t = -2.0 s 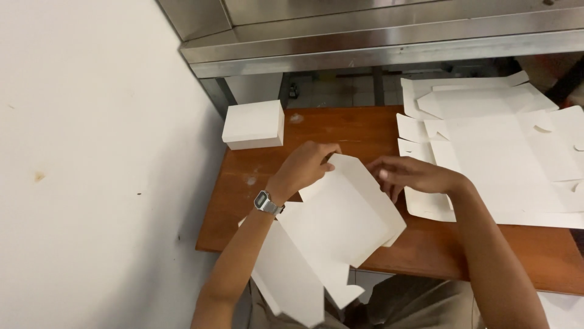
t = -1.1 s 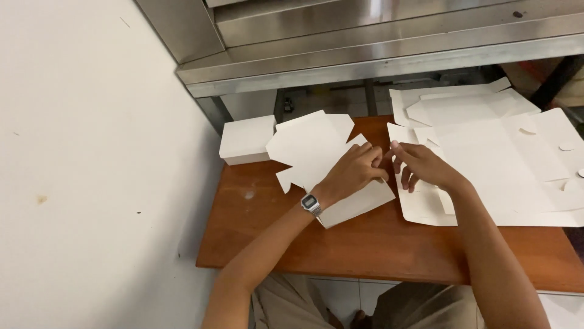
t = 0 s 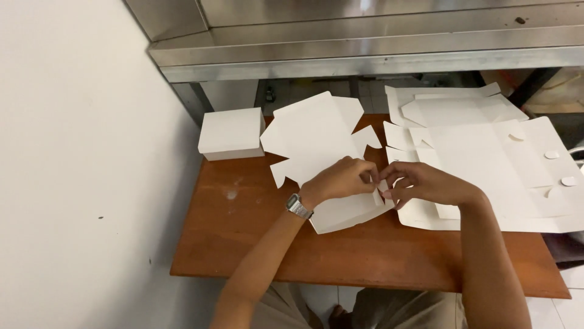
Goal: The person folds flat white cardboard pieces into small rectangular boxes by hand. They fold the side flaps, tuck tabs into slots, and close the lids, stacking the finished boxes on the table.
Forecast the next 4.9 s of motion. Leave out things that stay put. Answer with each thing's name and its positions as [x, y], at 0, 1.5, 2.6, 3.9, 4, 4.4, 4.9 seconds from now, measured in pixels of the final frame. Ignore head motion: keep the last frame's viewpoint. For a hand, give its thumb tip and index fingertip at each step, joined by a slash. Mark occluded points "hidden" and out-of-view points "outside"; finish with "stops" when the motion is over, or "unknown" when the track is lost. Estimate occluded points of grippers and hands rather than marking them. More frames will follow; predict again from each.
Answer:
white cardboard folding box: [327, 161] [329, 154] [327, 155] [331, 160] [331, 161] [330, 167] [397, 168]
left hand: [375, 186]/[376, 185] [350, 190]/[341, 182] [343, 189]/[341, 181] [359, 199]/[362, 193] [359, 196]/[366, 190] [365, 201]/[373, 173] [294, 115]/[300, 113]
right hand: [386, 193]/[377, 185] [357, 189]/[352, 190] [357, 192]/[353, 191] [365, 196]/[360, 195] [367, 193]/[362, 190] [381, 185]/[375, 171] [450, 143]/[445, 127]

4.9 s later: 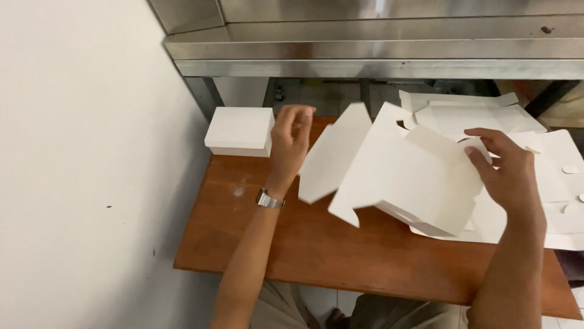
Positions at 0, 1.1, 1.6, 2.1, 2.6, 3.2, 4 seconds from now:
white cardboard folding box: [411, 174] [351, 223] [350, 223] [351, 223] [347, 215] [339, 211] [326, 223]
left hand: [311, 114]/[316, 113] [361, 185]/[360, 186] [365, 180]/[362, 181] [352, 193]/[351, 172] [313, 169]/[312, 168] [296, 187]/[284, 190] [315, 181]/[310, 157]
right hand: [468, 151]/[463, 135] [376, 177]/[376, 174] [379, 176]/[376, 174] [375, 179]/[374, 179] [383, 176]/[384, 172] [399, 181]/[405, 192] [373, 239]/[396, 228]

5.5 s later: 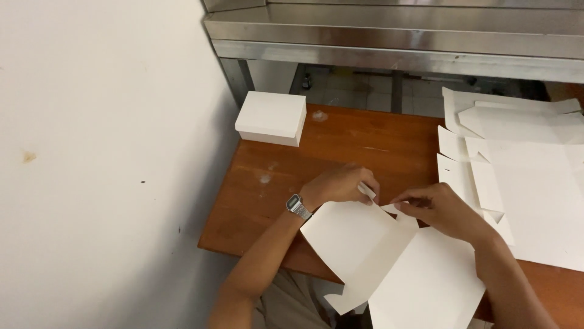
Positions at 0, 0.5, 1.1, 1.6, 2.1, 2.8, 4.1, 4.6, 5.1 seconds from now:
white cardboard folding box: [365, 247] [367, 244] [367, 243] [365, 243] [375, 187] [375, 167] [371, 161] [371, 167] [373, 177]
left hand: [369, 201]/[372, 205] [371, 204]/[378, 194] [378, 204]/[382, 193] [378, 203]/[386, 191] [339, 161]/[347, 154] [340, 144]/[343, 127] [390, 189]/[387, 188] [349, 138]/[344, 131] [350, 153]/[344, 150]
right hand: [398, 206]/[392, 209] [391, 206]/[390, 204] [400, 207]/[399, 209] [391, 204]/[389, 208] [479, 147]/[468, 152] [411, 192]/[402, 183] [392, 192]/[395, 193] [389, 190]/[391, 187] [407, 179]/[411, 181]

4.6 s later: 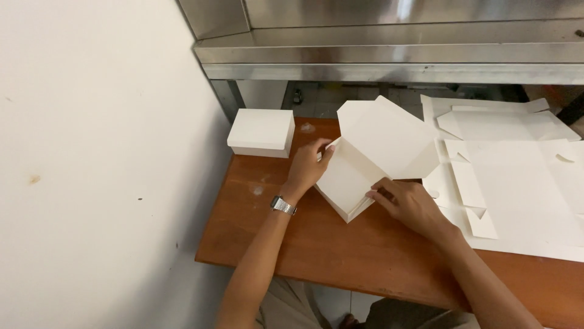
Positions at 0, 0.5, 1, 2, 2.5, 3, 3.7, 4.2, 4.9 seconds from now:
white cardboard folding box: [356, 174] [359, 183] [362, 182] [375, 184] [378, 185] [370, 182] [371, 176] [370, 168] [367, 169]
left hand: [333, 148]/[329, 142] [335, 162]/[331, 159] [343, 163]/[335, 168] [357, 165]/[349, 147] [358, 158]/[347, 139] [329, 137]/[325, 128] [337, 152]/[342, 137] [335, 159]/[343, 140] [331, 172]/[341, 144]
right hand: [373, 194]/[375, 191] [391, 183]/[395, 185] [397, 172]/[416, 177] [396, 177]/[405, 191] [398, 176]/[415, 186] [421, 159]/[429, 138] [415, 171]/[406, 153] [412, 172]/[405, 159] [412, 187]/[399, 169]

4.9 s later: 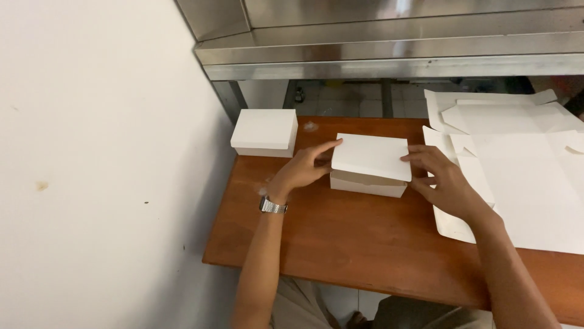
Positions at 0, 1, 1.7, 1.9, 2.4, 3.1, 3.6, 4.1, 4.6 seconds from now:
white cardboard folding box: [370, 164] [368, 163] [377, 163] [379, 162] [387, 184] [386, 161] [383, 161] [371, 148] [360, 142]
left hand: [333, 169]/[343, 139] [345, 189]/[340, 146] [354, 151]/[349, 133] [358, 151]/[353, 130] [380, 187]/[366, 153] [377, 185]/[376, 165] [370, 172]/[368, 175] [345, 154]/[345, 151] [380, 178]/[357, 137]
right hand: [416, 181]/[403, 163] [397, 192]/[400, 165] [388, 196]/[401, 145] [393, 187]/[406, 146] [410, 179]/[408, 159] [390, 182]/[387, 176] [393, 185]/[393, 176] [399, 180]/[396, 153] [382, 190]/[377, 161]

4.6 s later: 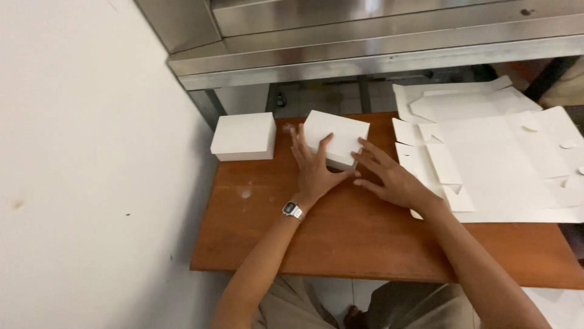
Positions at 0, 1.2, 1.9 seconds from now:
white cardboard folding box: [334, 139] [230, 126] [235, 123]
left hand: [356, 172]/[331, 135] [272, 145]/[208, 131] [274, 144]/[211, 131]
right hand: [358, 183]/[351, 156] [371, 171]/[371, 165] [370, 169]/[374, 165]

